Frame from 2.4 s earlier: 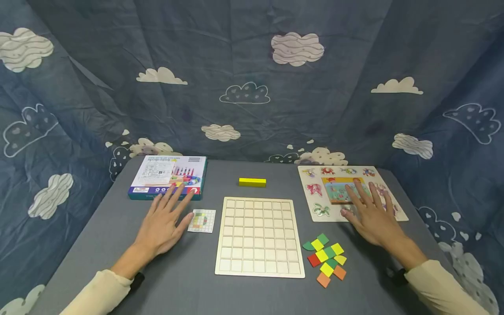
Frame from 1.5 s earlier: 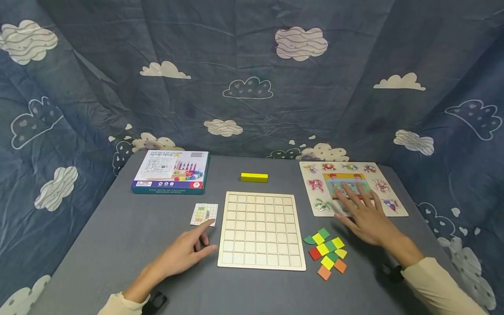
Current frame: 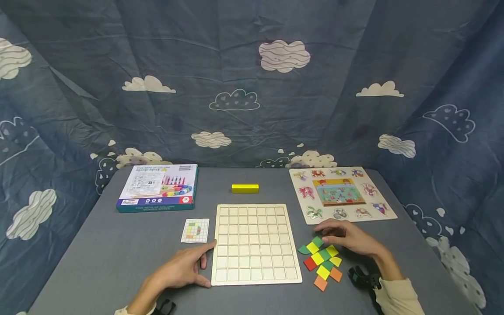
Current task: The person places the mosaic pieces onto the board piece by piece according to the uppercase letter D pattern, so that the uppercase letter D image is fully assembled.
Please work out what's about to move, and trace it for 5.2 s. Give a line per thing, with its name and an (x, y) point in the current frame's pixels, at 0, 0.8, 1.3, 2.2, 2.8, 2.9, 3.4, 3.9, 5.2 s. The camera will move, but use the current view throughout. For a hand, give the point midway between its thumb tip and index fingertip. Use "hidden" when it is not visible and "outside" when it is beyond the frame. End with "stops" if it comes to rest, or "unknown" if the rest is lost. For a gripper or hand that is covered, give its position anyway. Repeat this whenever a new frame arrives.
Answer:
green square tile: (317, 242) (317, 242) (318, 243) (315, 238) (314, 232) (311, 231) (296, 222) (280, 220) (234, 216)
right hand: (325, 233) (323, 242) (323, 241) (320, 237) (318, 232) (316, 231) (302, 222) (286, 219) (242, 216)

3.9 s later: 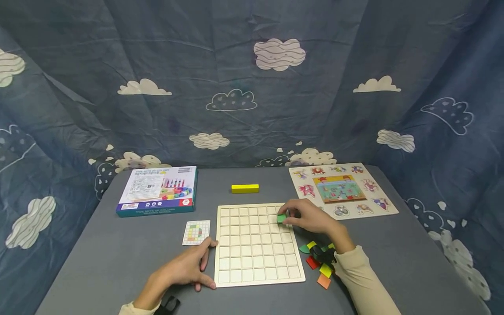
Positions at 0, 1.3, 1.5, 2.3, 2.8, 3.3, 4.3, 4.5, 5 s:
green square tile: (281, 219) (235, 217) stops
right hand: (287, 218) (243, 216) (243, 218) (242, 222) (250, 223) (268, 229) (322, 244) (326, 247) (332, 249)

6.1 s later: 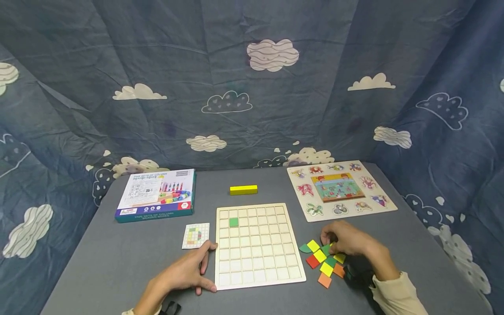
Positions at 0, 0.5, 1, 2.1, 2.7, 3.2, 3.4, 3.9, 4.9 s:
green square tile: (326, 249) (318, 244) (300, 230) (253, 219) (245, 222) stops
right hand: (333, 248) (324, 242) (306, 228) (261, 214) (254, 217) (253, 216) (253, 217) (252, 221) (281, 227)

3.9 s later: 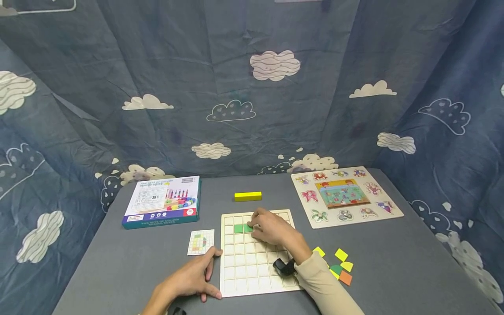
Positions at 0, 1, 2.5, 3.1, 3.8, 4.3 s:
yellow square tile: (319, 252) (319, 252) (319, 252) (317, 252) (311, 240) (298, 236)
right hand: (257, 228) (286, 234) (325, 255) (323, 252) (315, 241) (303, 237)

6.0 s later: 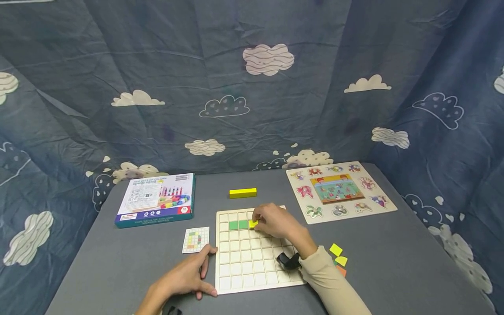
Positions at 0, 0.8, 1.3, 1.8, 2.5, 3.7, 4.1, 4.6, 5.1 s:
right hand: (261, 224) (261, 226) (264, 226) (267, 227) (306, 240) (340, 247) stops

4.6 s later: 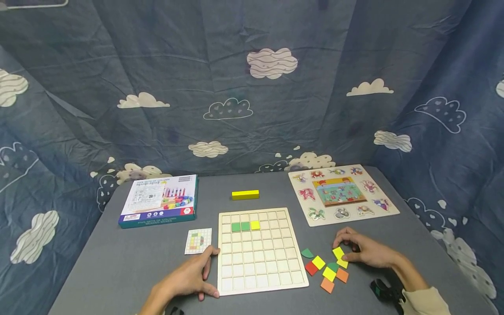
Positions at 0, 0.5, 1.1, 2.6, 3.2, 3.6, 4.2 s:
yellow square tile: (338, 253) (340, 252) (340, 250) (281, 228) (245, 224) (237, 232) (236, 237)
right hand: (343, 251) (344, 250) (343, 251) (288, 226) (254, 221) (247, 227) (246, 231)

